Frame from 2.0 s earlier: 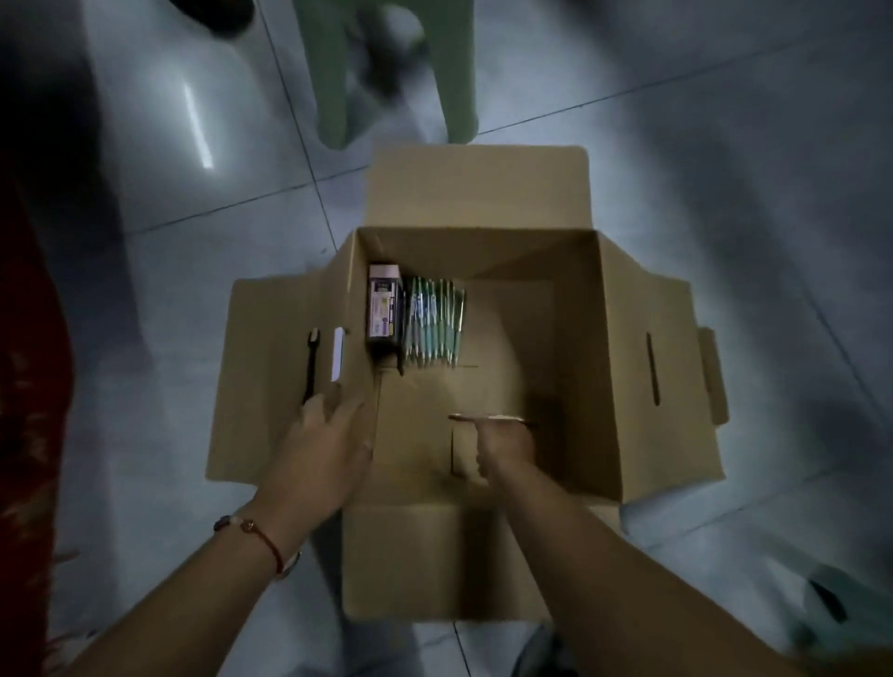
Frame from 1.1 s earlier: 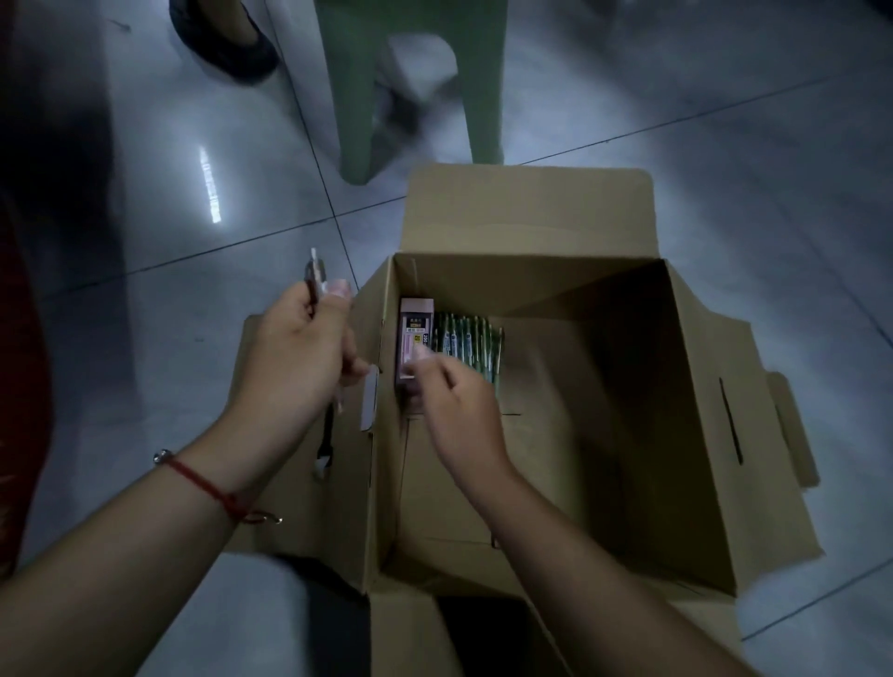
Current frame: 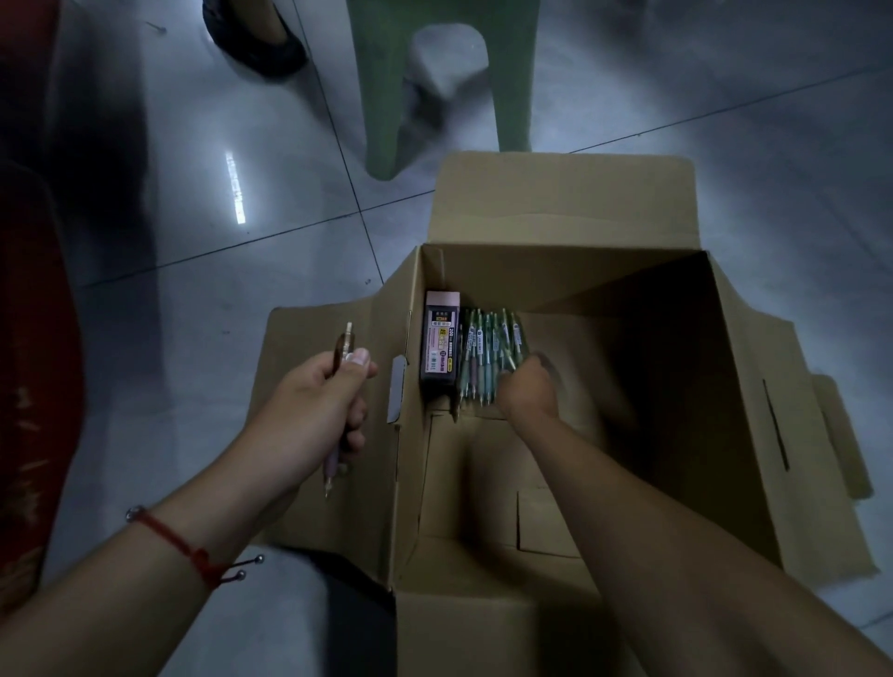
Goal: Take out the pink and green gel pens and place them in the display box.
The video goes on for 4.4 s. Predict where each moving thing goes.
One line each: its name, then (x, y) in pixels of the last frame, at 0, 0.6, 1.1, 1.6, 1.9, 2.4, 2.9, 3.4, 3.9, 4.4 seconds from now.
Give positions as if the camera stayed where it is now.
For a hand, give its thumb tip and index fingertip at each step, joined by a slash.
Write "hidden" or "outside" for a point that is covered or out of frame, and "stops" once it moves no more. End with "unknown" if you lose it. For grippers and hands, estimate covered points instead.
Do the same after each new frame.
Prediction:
pink gel pen: (338, 409) (158, 396) hidden hidden hidden hidden hidden hidden hidden hidden
bunch of green gel pens: (512, 349) (381, 298) hidden hidden hidden hidden hidden hidden hidden hidden
left hand: (360, 346)/(380, 366) (418, 243)/(424, 283) unknown
right hand: (507, 376)/(518, 374) (386, 326)/(360, 344) unknown

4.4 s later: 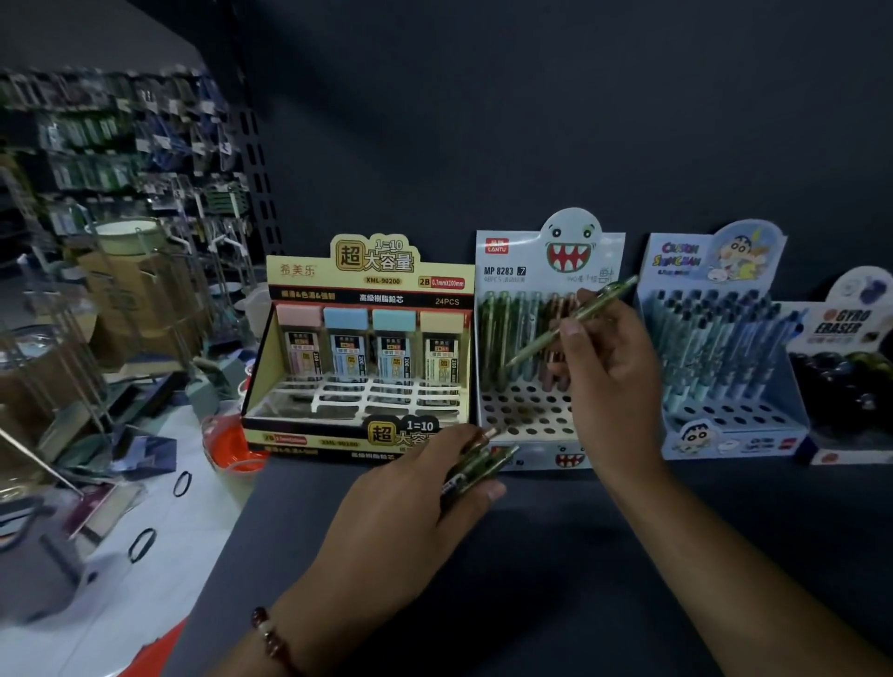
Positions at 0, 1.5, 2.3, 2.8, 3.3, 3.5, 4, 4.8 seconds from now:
pink gel pen: (460, 458) hidden (453, 438) (461, 434) (456, 429) (461, 434) hidden hidden
bunch of green gel pens: (476, 472) (466, 458) (465, 451) (470, 442) (461, 443) (462, 446) (469, 444) (471, 441)
green gel pen: (567, 325) (493, 364) (490, 353) hidden hidden hidden hidden hidden
green gel pen: hidden hidden hidden (497, 443) (542, 380) (559, 347) (519, 359) (506, 367)
left hand: (504, 485)/(488, 414) (496, 472)/(475, 424) (498, 472)/(487, 426) (471, 454)/(482, 418) stops
right hand: (570, 321)/(569, 313) (484, 359)/(487, 351) (484, 443)/(476, 428) (507, 421)/(494, 408) (597, 346)/(592, 332) (592, 317)/(588, 300) (523, 328)/(531, 302) (506, 347)/(516, 326)

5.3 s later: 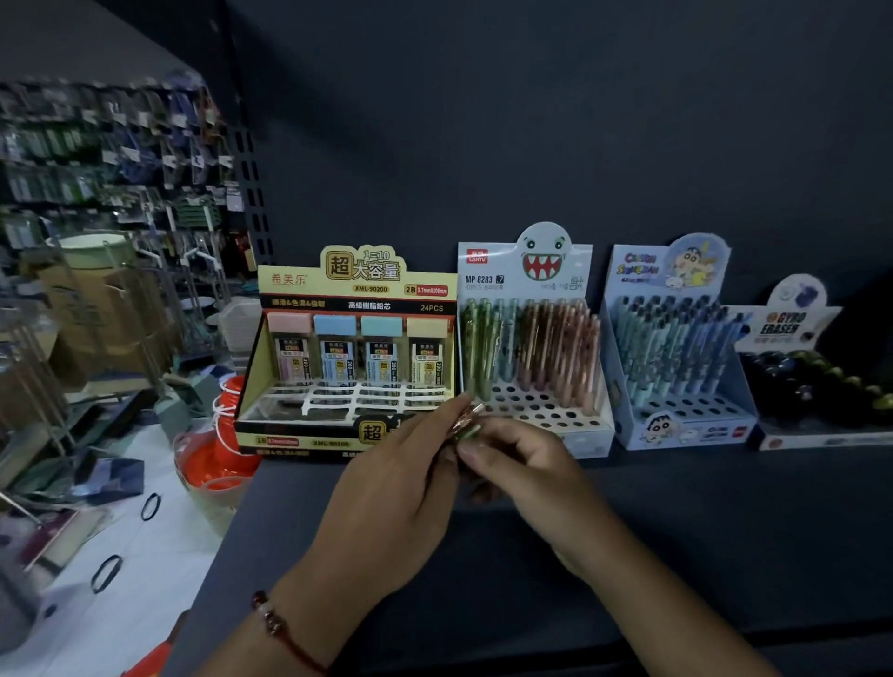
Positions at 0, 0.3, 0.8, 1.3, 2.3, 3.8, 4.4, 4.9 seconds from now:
pink gel pen: hidden hidden (456, 431) (446, 445) (446, 447) (562, 397) (567, 352) (548, 359)
green gel pen: hidden hidden (525, 404) (497, 359) (481, 365) (487, 364) hidden hidden
left hand: (454, 453)/(472, 388) (461, 454)/(482, 389) (456, 445)/(479, 403) (451, 453)/(472, 420) (452, 453)/(475, 424) (501, 483)/(505, 434) (512, 505)/(510, 430) (513, 497)/(510, 425)
right hand: (460, 443)/(445, 436) (469, 441)/(455, 440) (572, 374)/(559, 353) (516, 326)/(502, 297) (484, 339)/(488, 324) (618, 351)/(608, 346) (589, 303)/(589, 290) (553, 326)/(557, 306)

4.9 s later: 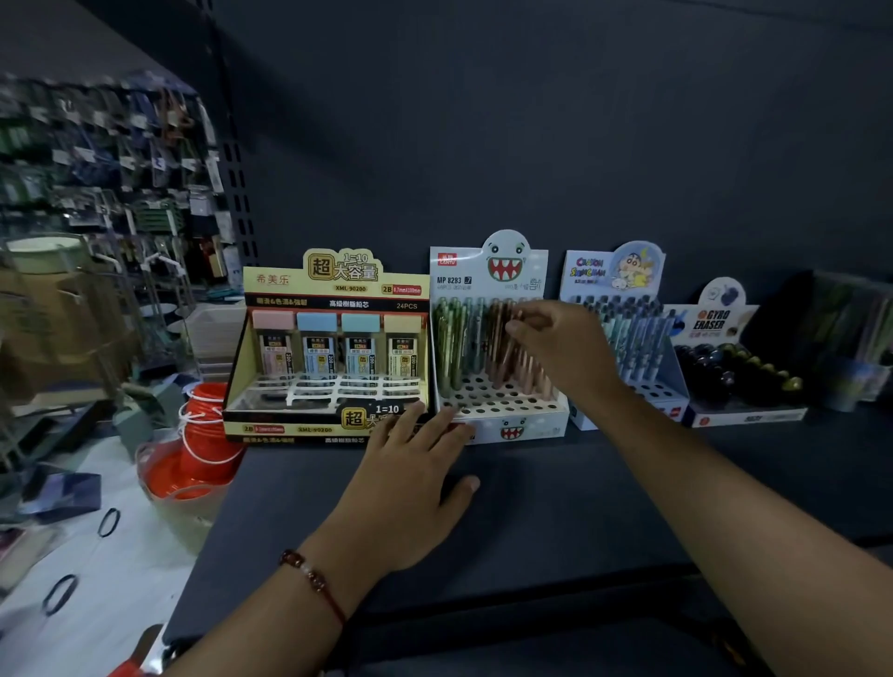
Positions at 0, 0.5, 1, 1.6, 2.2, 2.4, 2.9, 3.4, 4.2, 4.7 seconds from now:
left hand: (478, 469)/(476, 410) (475, 469)/(471, 406) (492, 477)/(491, 430) outside unknown
right hand: (513, 323)/(517, 306) (501, 322)/(509, 311) (502, 331)/(508, 308) outside unknown

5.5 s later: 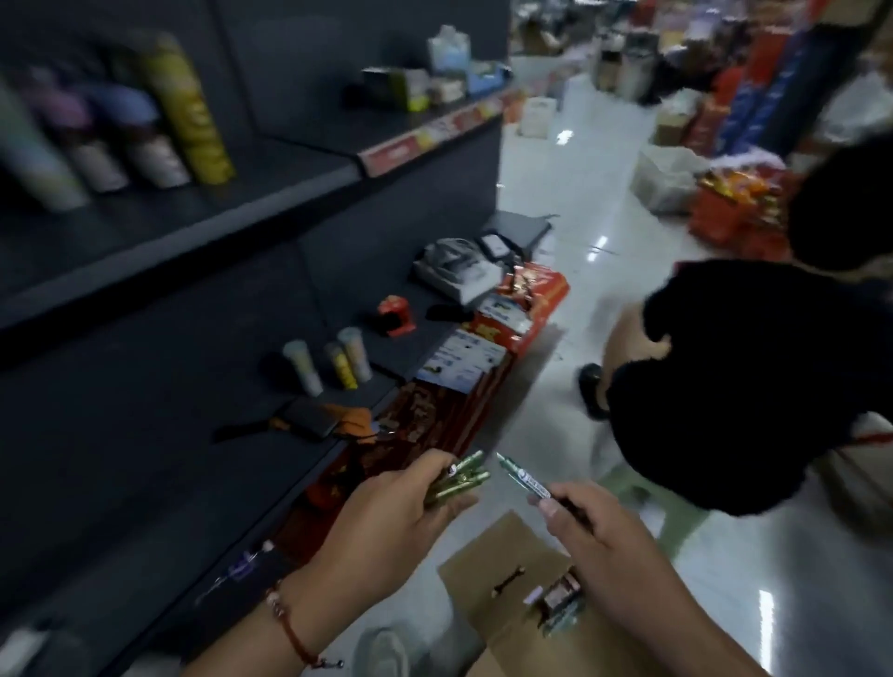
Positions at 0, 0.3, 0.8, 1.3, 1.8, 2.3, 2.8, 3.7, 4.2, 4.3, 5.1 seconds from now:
bunch of green gel pens: (453, 482) (126, 607) outside hidden outside outside outside hidden hidden hidden hidden
teal gel pen: (539, 489) (288, 510) outside hidden outside outside outside outside hidden hidden hidden
left hand: (479, 496)/(463, 485) (217, 597)/(213, 558) outside unknown
right hand: (542, 499)/(530, 511) (319, 504)/(285, 504) outside outside outside outside outside outside outside outside outside

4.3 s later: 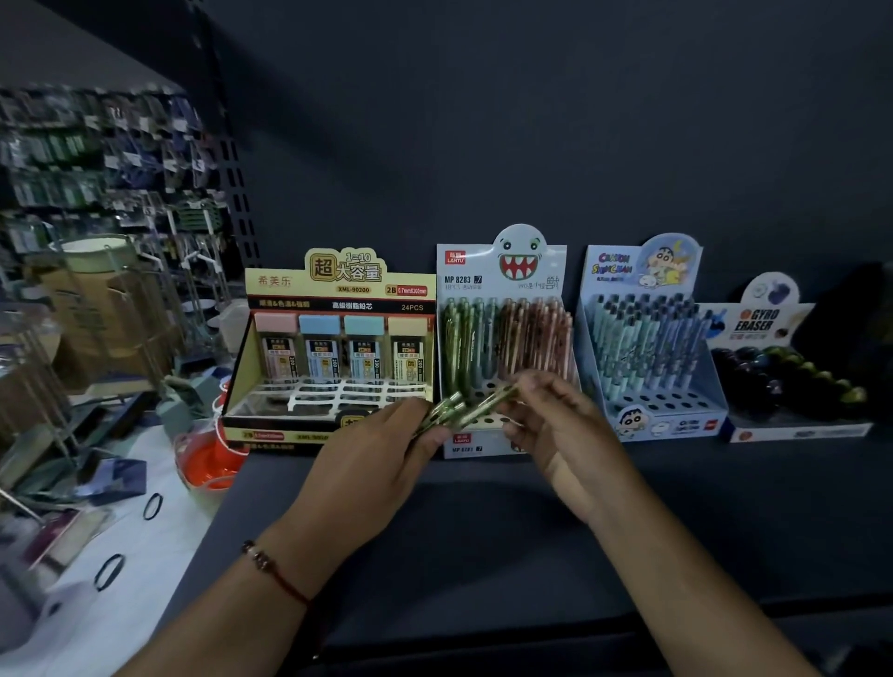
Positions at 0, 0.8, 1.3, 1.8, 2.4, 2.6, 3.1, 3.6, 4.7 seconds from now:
bunch of green gel pens: (440, 413) (444, 431) (452, 429) (456, 436) (445, 417) (440, 419) (460, 435) (447, 430) (442, 456)
green gel pen: (483, 408) (485, 357) (486, 359) (472, 367) (468, 363) hidden hidden hidden hidden
green gel pen: hidden hidden hidden hidden hidden hidden hidden (498, 390) (456, 370)
left hand: (444, 429)/(427, 432) (454, 444)/(439, 438) (456, 434)/(458, 411) (465, 444)/(463, 411) (450, 427)/(449, 396) (446, 427)/(451, 386) (467, 447)/(475, 409) (432, 442)/(446, 406) (426, 465)/(446, 434)
right hand: (520, 385)/(509, 379) (501, 312)/(509, 314) (490, 335)/(502, 326) (472, 345)/(477, 326) (492, 355)/(485, 336) (465, 433)/(458, 396) (484, 430)/(483, 415) (552, 352)/(535, 355) (449, 345)/(463, 339)

